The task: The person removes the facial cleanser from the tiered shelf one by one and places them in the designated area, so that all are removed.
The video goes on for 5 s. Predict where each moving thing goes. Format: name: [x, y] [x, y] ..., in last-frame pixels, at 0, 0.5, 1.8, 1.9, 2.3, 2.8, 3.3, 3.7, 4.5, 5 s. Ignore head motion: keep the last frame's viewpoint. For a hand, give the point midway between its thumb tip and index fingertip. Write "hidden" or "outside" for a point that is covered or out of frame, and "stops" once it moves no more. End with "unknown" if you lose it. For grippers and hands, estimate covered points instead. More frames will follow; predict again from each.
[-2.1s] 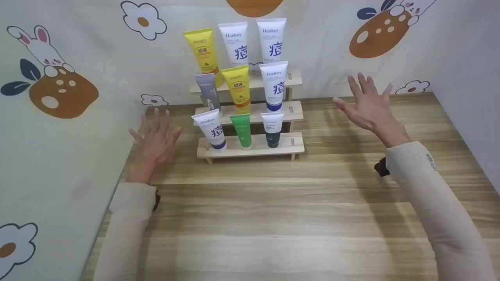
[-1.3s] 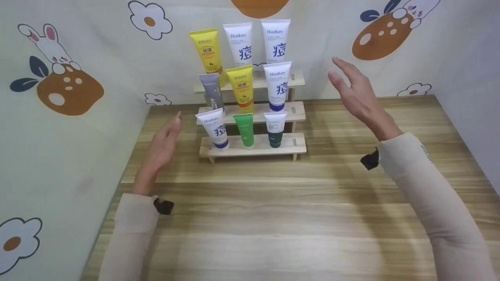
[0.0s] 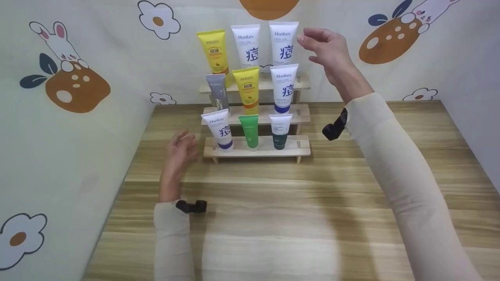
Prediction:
white Hankey cleanser tube with blue band: [283, 49] [283, 49] [283, 49] [283, 49] [283, 49] [284, 48] [308, 45] [323, 50] [334, 79] [328, 96]
left hand: [185, 136] [199, 144] [202, 147] stops
right hand: [297, 37] [291, 40] [282, 42] [282, 42] [282, 41] [284, 40] [309, 32] [323, 35] [335, 65] [327, 84]

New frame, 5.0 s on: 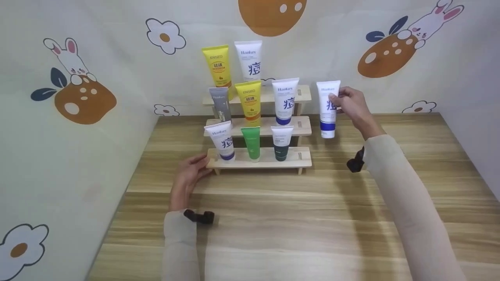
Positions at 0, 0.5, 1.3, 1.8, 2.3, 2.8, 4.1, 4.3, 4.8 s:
white Hankey cleanser tube with blue band: [328, 108] [328, 119] [324, 130] [323, 133] [324, 135] stops
right hand: [327, 97] [327, 108] [323, 119] [319, 123] unknown

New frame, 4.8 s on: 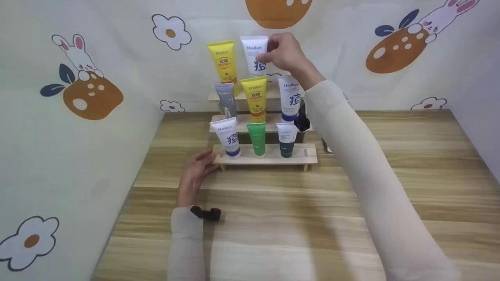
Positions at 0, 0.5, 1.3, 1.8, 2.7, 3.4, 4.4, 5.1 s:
white Hankey cleanser tube with blue band: [257, 62] [278, 53] [334, 55] [350, 75] [356, 113] [353, 131] stops
right hand: [254, 55] [277, 42] [333, 40] [349, 59] [356, 99] [353, 118] [353, 130] [352, 101]

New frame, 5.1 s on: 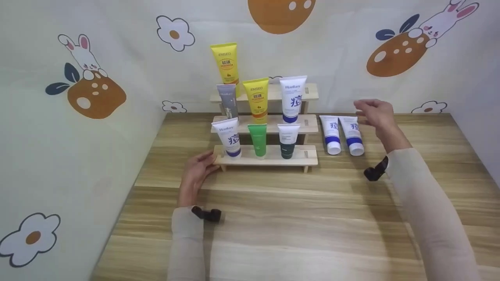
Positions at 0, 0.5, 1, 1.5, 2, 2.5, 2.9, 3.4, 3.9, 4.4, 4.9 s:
yellow cleanser tube: [227, 68] [227, 68] [227, 68] [227, 68] [227, 68] [227, 68] [228, 68] [228, 67] [232, 69] [255, 50] [287, 42]
right hand: [352, 104] [331, 82] [315, 61] [282, 46] [250, 46] [236, 51] [233, 53] [226, 63] [230, 60] [255, 39] [289, 29]

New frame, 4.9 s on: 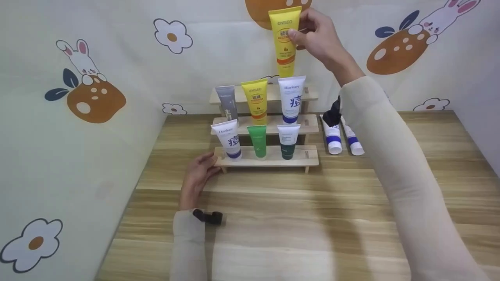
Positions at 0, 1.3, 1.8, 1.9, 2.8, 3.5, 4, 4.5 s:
yellow cleanser tube: [285, 42] [356, 78] [373, 102] [375, 107] hidden [374, 132] [372, 135] [368, 138]
right hand: [286, 29] [356, 64] [372, 88] [373, 94] unknown

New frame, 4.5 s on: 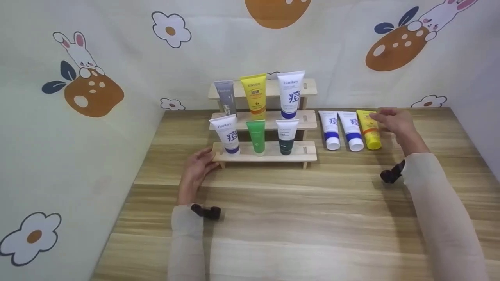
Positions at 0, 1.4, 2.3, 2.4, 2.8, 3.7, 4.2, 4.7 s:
white Hankey cleanser tube with blue band: [291, 94] [291, 94] [290, 95] [290, 95] [293, 96] [336, 90] [368, 94] [391, 99]
right hand: [371, 111] [302, 93] [291, 102] [291, 103] [293, 102] [333, 97] [361, 97] [387, 103]

